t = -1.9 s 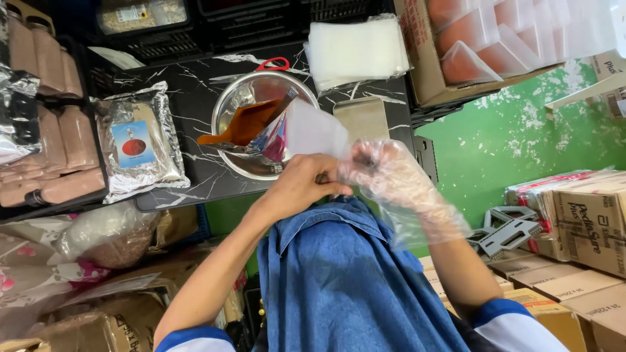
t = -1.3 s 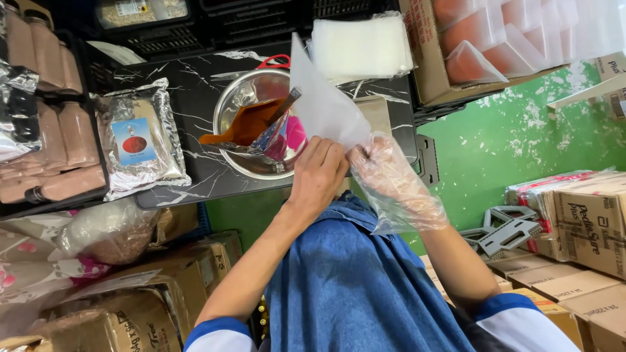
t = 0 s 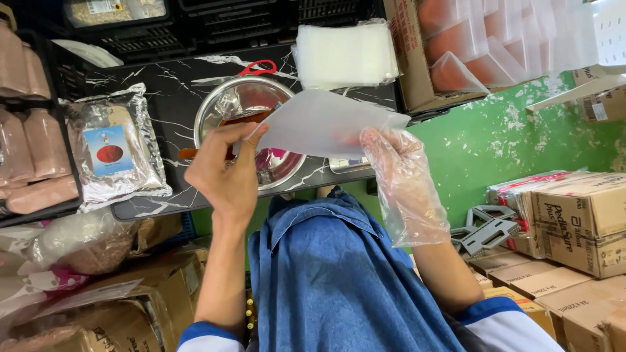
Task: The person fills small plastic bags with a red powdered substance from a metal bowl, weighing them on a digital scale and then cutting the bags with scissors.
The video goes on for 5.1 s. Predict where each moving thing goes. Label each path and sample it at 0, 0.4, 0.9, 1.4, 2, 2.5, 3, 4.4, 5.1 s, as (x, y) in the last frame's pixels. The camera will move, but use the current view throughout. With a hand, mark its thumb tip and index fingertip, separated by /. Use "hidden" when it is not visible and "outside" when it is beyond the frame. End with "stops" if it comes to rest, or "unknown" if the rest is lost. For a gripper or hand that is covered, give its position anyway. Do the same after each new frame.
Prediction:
small clear plastic bag: (328, 125) (318, 123) (315, 124) (311, 121) (309, 216) (194, 212) (205, 192) (205, 184) (161, 170)
long-handled metal ladle: (266, 119) (266, 119) (266, 119) (266, 119) (266, 119) (257, 130) (249, 156) (255, 134) (273, 124)
left hand: (263, 122)/(257, 130) (258, 112)/(247, 108) (261, 115)/(249, 125) (233, 139)/(227, 154) (344, 241)/(345, 185) (180, 212)/(168, 175) (185, 189)/(186, 154) (203, 189)/(184, 144) (192, 191)/(143, 141)
right hand: (358, 129)/(348, 132) (346, 129)/(347, 141) (353, 129)/(357, 146) (334, 145)/(339, 146) (322, 209)/(316, 203) (255, 147)/(255, 115) (248, 149)/(254, 147) (291, 106)/(287, 133) (336, 93)/(331, 124)

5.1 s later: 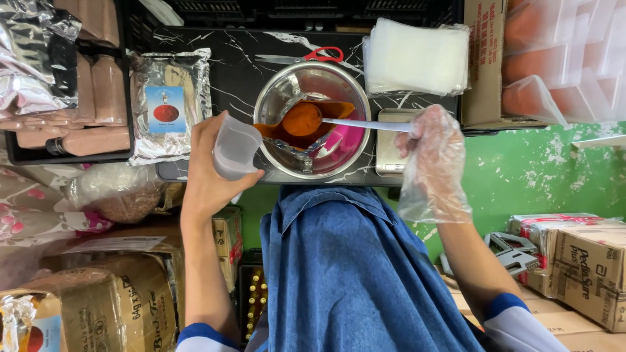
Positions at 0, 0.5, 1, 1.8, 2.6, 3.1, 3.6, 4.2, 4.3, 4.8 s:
small clear plastic bag: (236, 149) (264, 143) (247, 149) (219, 132) (222, 113) stops
long-handled metal ladle: (347, 122) (367, 121) (344, 101) (309, 70) (371, 130) (296, 108) (300, 128) (297, 136) (289, 139) (313, 125)
left hand: (263, 175)/(226, 117) (286, 177)/(267, 104) (281, 154)/(247, 100) (249, 155)/(198, 95) (243, 159)/(190, 115) (241, 149)/(252, 123) (244, 135)/(269, 126) (255, 141)/(259, 103) (257, 142)/(261, 103) (242, 140)/(254, 110)
right hand: (432, 108)/(419, 138) (493, 112)/(478, 107) (226, 118)/(261, 132) (433, 53)/(418, 65) (452, 126)/(443, 141) (310, 117)/(318, 125) (313, 113)/(317, 135) (317, 120)/(308, 146) (310, 119)/(303, 149) (369, 101)/(354, 123)

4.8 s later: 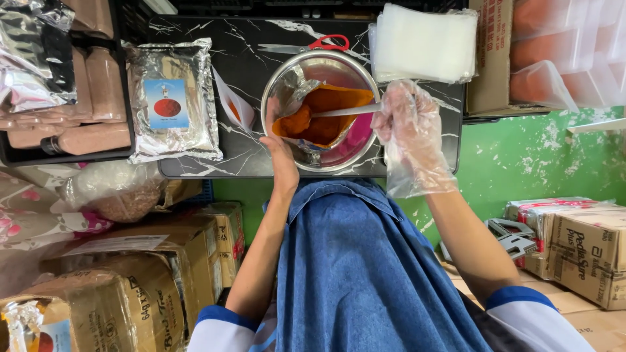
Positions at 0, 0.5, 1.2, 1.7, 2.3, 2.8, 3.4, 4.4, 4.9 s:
small clear plastic bag: (234, 105) (234, 105) (234, 105) (234, 105) (234, 105) (234, 105) (232, 112) (268, 122) (249, 120)
long-handled metal ladle: (335, 113) (335, 111) (324, 117) (338, 131) (345, 128) (380, 116) (389, 111) (358, 98) (298, 97)
open foil pouch of red powder: (319, 117) (315, 114) (305, 119) (323, 114) (316, 120) stops
left hand: (257, 131)/(266, 100) (257, 132)/(264, 100) (255, 131)/(265, 102) (277, 149)/(284, 96) (254, 179)/(241, 111) (267, 149)/(201, 71) (266, 129)/(212, 82) (301, 157)/(272, 85) (295, 150)/(241, 81)
right hand: (395, 86)/(377, 110) (343, 98)/(340, 117) (323, 105)/(325, 112) (381, 126)/(373, 138) (415, 116)/(387, 124) (441, 109)/(440, 130) (457, 106)/(463, 124) (450, 28)/(441, 77) (262, 113)/(277, 109)

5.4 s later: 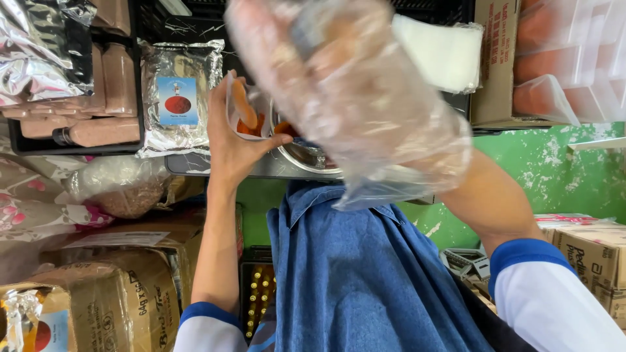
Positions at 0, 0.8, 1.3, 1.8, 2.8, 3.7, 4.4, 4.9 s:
small clear plastic bag: (248, 110) (237, 104) (232, 99) (232, 99) (232, 99) (232, 99) (232, 99) (237, 90)
long-handled metal ladle: (256, 83) (411, 101) (361, 89) (353, 94) (335, 119) (347, 123) (382, 115) (400, 113)
open foil pouch of red powder: (286, 129) (286, 129) (286, 129) (313, 113) (323, 114) stops
left hand: (290, 135)/(232, 74) (267, 121)/(211, 72) (248, 135)/(187, 78) (250, 133)/(264, 89) (270, 131)/(289, 99) (276, 130)/(287, 91) (258, 144)/(184, 80) (263, 113)/(218, 64)
right hand: (312, 50)/(258, 37) (502, 95)/(469, 110) (361, 70)/(353, 88) (343, 84)/(337, 100) (355, 106)/(350, 132) (390, 99)/(377, 129) (462, 94)/(444, 131) (494, 88)/(470, 120)

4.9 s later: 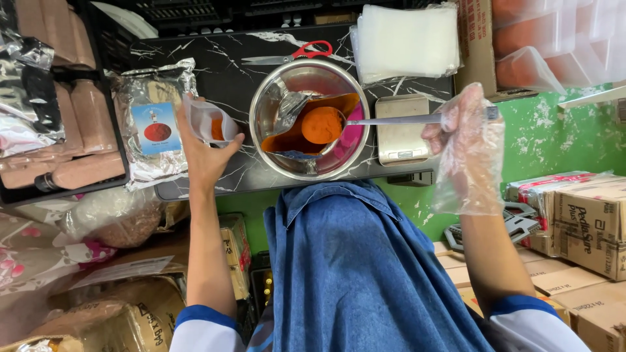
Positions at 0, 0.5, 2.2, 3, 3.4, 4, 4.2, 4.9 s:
small clear plastic bag: (210, 122) (253, 128) (252, 127) (370, 186) hidden hidden hidden hidden
long-handled metal ladle: (379, 121) (387, 104) (364, 75) (364, 113) (404, 98) (401, 96) (404, 94) (364, 114)
left hand: (243, 135)/(188, 93) (282, 149)/(242, 91) (288, 140)/(229, 93) (381, 217)/(382, 153) (449, 162)/(440, 138) (445, 167)/(412, 161) (453, 173)/(412, 144) (261, 193)/(271, 181)
right hand: (470, 86)/(452, 121) (511, 50)/(502, 90) (458, 98)/(455, 85) (378, 104)/(385, 122) (408, 99)/(399, 110) (406, 89)/(408, 109) (411, 86)/(412, 104) (383, 122)/(372, 125)

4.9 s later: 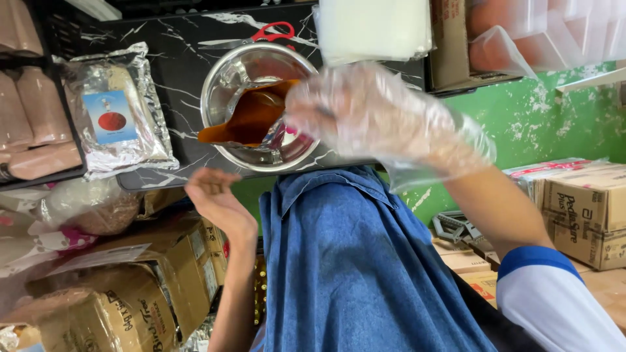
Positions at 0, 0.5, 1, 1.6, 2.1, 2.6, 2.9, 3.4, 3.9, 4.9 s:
small clear plastic bag: hidden (381, 108) (381, 108) (381, 108) (381, 108) (381, 108) (381, 108) (381, 108) (381, 108) (396, 106)
long-handled metal ladle: (279, 105) (245, 121) (243, 119) (244, 127) (246, 122) (255, 127) (302, 120) (324, 120) (398, 113) (518, 110)
open foil pouch of red powder: (249, 117) (242, 114) (252, 110) (261, 103) (261, 107) (265, 108) (261, 109) stops
left hand: (201, 186)/(214, 173) (181, 138)/(209, 108) (195, 132)/(216, 107) (198, 135)/(201, 94) (185, 130)/(217, 92) (196, 128)/(219, 88) (178, 134)/(194, 95) (260, 186)/(268, 175) (398, 173)/(365, 85) (405, 132)/(398, 69)
right hand: (297, 113)/(293, 117) (261, 122)/(261, 122) (264, 102)/(261, 133) (246, 127)/(249, 150) (269, 102)/(271, 135) (291, 105)/(290, 134) (372, 98)/(354, 136) (427, 94)/(394, 142) (554, 95)/(513, 129) outside

